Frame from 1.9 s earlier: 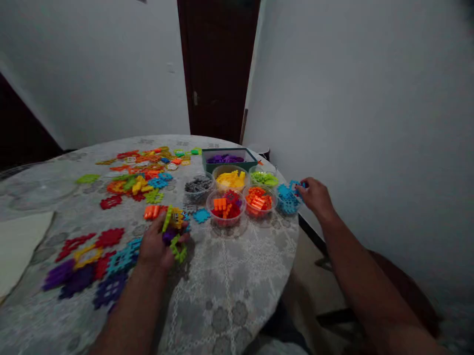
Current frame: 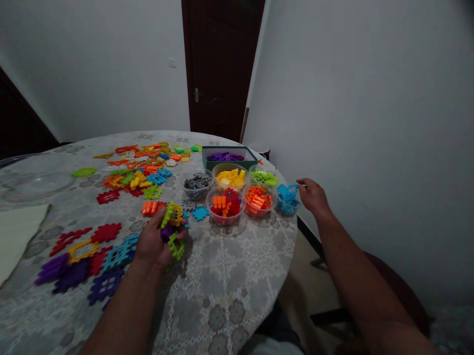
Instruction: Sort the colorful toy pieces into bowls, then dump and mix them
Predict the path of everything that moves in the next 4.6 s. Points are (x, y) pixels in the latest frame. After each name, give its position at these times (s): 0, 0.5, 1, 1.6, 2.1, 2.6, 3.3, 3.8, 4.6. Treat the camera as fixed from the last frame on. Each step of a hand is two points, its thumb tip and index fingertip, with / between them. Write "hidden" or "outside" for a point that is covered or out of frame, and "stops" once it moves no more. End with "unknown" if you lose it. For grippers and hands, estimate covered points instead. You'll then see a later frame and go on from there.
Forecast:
yellow square toy piece: (178, 215) (178, 219) (185, 213) (193, 204) (216, 183) hidden hidden hidden hidden
lime green square toy piece: (168, 214) (171, 215) (182, 217) (178, 219) (182, 219) (209, 194) (258, 172) hidden hidden
lime green open toy piece: (176, 247) (176, 248) (182, 250) (179, 253) (180, 252) (180, 254) (177, 249) (174, 247) (268, 172)
small purple toy block: (167, 232) (167, 235) (177, 235) (176, 236) (177, 240) (176, 231) (167, 233) (163, 234) (168, 233)
left hand: (168, 209)/(173, 209) (171, 211)/(175, 211) (178, 208)/(183, 213) (179, 209)/(184, 213) (180, 208)/(181, 215) (178, 206)/(184, 212) (162, 208)/(174, 212) (150, 209)/(166, 214) (159, 211)/(172, 211)
right hand: (299, 185)/(294, 182) (299, 191)/(291, 188) (209, 217)/(204, 205) (202, 199)/(198, 196) (218, 183)/(216, 178) (216, 197)/(212, 188) (265, 172)/(259, 171) (182, 259)/(176, 243) (269, 167)/(269, 166)

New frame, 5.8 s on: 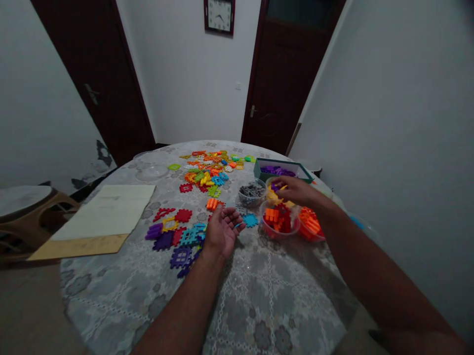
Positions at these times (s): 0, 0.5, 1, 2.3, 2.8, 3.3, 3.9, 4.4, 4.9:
bunch of mixed toy pieces: (185, 245) (185, 245) (197, 252) (209, 244) (214, 242) (217, 239) (225, 229) (227, 226) (219, 231)
left hand: (221, 206)/(231, 210) (212, 202)/(222, 208) (151, 212)/(148, 210) (200, 229)/(189, 223) (215, 226)/(206, 222) (220, 221)/(213, 217) (231, 217)/(226, 211) (226, 212)/(227, 212) (218, 213)/(220, 215)
right hand: (277, 193)/(269, 184) (255, 214)/(246, 206) (211, 274)/(210, 246) (218, 256)/(223, 229) (222, 254)/(223, 229) (224, 251)/(224, 228) (231, 237)/(229, 223) (233, 227)/(230, 220) (222, 232)/(216, 218)

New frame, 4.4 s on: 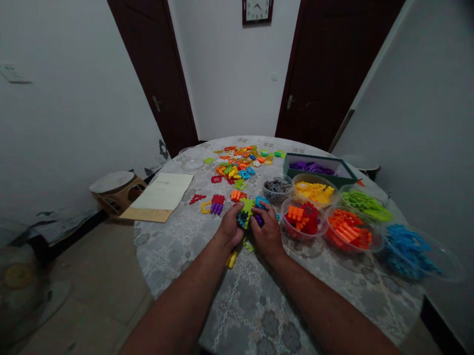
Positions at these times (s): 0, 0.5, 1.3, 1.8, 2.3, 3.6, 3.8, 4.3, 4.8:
bunch of mixed toy pieces: (247, 216) (238, 219) (239, 214) (241, 217) (239, 217) (239, 215) (239, 216) stops
purple square toy piece: hidden hidden (259, 204) (259, 204) (259, 200) (263, 208) (286, 180) hidden hidden
purple ridged toy block: hidden hidden hidden hidden hidden (245, 200) (249, 202) (254, 206) (265, 199)
right hand: (253, 218)/(251, 211) (241, 220)/(237, 206) (259, 204)/(256, 198) (260, 198)/(259, 196) (261, 195)/(260, 195) (256, 212)/(255, 204) (279, 187)/(278, 179) (261, 195)/(259, 192) (265, 201)/(266, 200)

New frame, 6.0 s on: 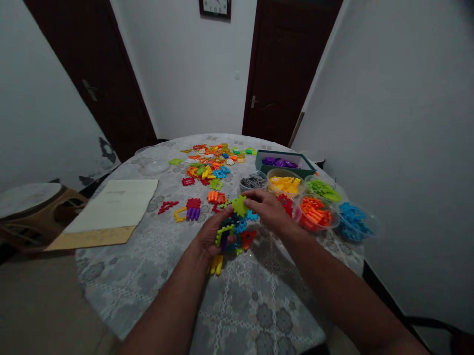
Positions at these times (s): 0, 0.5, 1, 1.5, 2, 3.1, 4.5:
bunch of mixed toy pieces: (227, 225) (226, 225) (228, 226) (230, 231) (227, 231) (230, 236) (230, 224)
lime green square toy piece: (239, 205) (319, 181) (328, 184) (337, 186) stops
blue square toy piece: hidden (234, 216) (238, 217) (242, 220) (350, 207) hidden hidden
lime green toy frame: (221, 232) (221, 231) (221, 232) (224, 234) (224, 232) (227, 237) (237, 219)
right hand: (245, 202)/(241, 197) (325, 177)/(324, 174) (313, 183)/(307, 179) (249, 214)/(245, 209) (358, 203)/(353, 198) (257, 215)/(252, 210) (238, 229)/(236, 226)

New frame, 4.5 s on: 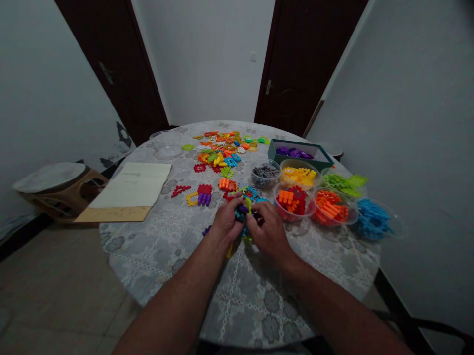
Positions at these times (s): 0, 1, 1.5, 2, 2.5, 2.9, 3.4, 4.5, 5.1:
bunch of mixed toy pieces: (241, 211) (244, 209) (231, 201) (230, 200) (240, 202) (243, 205) (248, 204) (246, 222) (242, 210)
lime green toy frame: (248, 207) (261, 212) (245, 208) (263, 203) (346, 169) hidden hidden hidden hidden
red square toy piece: hidden hidden hidden (221, 193) (232, 196) (236, 197) (240, 198) (258, 203) (298, 202)
left hand: (245, 200)/(242, 193) (247, 205)/(242, 190) (234, 198)/(228, 188) (235, 196)/(229, 186) (248, 201)/(242, 189) (253, 204)/(246, 190) (258, 207)/(253, 193) (247, 191)/(262, 207) (240, 207)/(249, 191)
right hand: (249, 216)/(247, 213) (274, 208)/(272, 213) (252, 217)/(247, 206) (268, 212)/(263, 211) (358, 178)/(348, 169) (329, 197)/(315, 187) (274, 212)/(264, 205) (267, 204)/(259, 202) (307, 201)/(296, 196)

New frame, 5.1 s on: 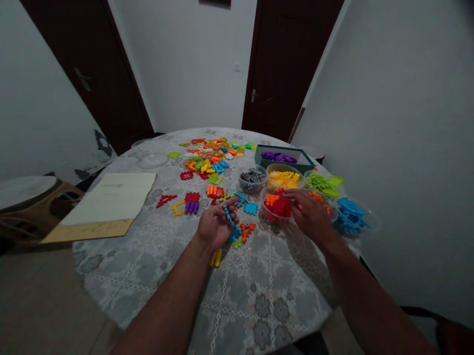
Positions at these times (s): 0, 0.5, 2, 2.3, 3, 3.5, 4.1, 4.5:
bunch of mixed toy pieces: (230, 217) (231, 208) (233, 210) (234, 210) (234, 211) (239, 210) (245, 209) (246, 214)
orange ridged toy block: (271, 199) (271, 199) hidden hidden (293, 195) (310, 207) hidden hidden
left hand: (226, 214)/(236, 198) (235, 210)/(236, 198) (236, 211)/(235, 201) (236, 211)/(235, 201) (237, 211)/(236, 201) (244, 207)/(236, 205) (248, 210)/(240, 208) (247, 218)/(242, 215)
right hand: (291, 203)/(281, 199) (285, 200)/(279, 197) (288, 207)/(284, 207) (284, 207)/(276, 202) (302, 196)/(296, 194) (335, 202)/(328, 198) (273, 211)/(266, 208) (256, 219)/(251, 214)

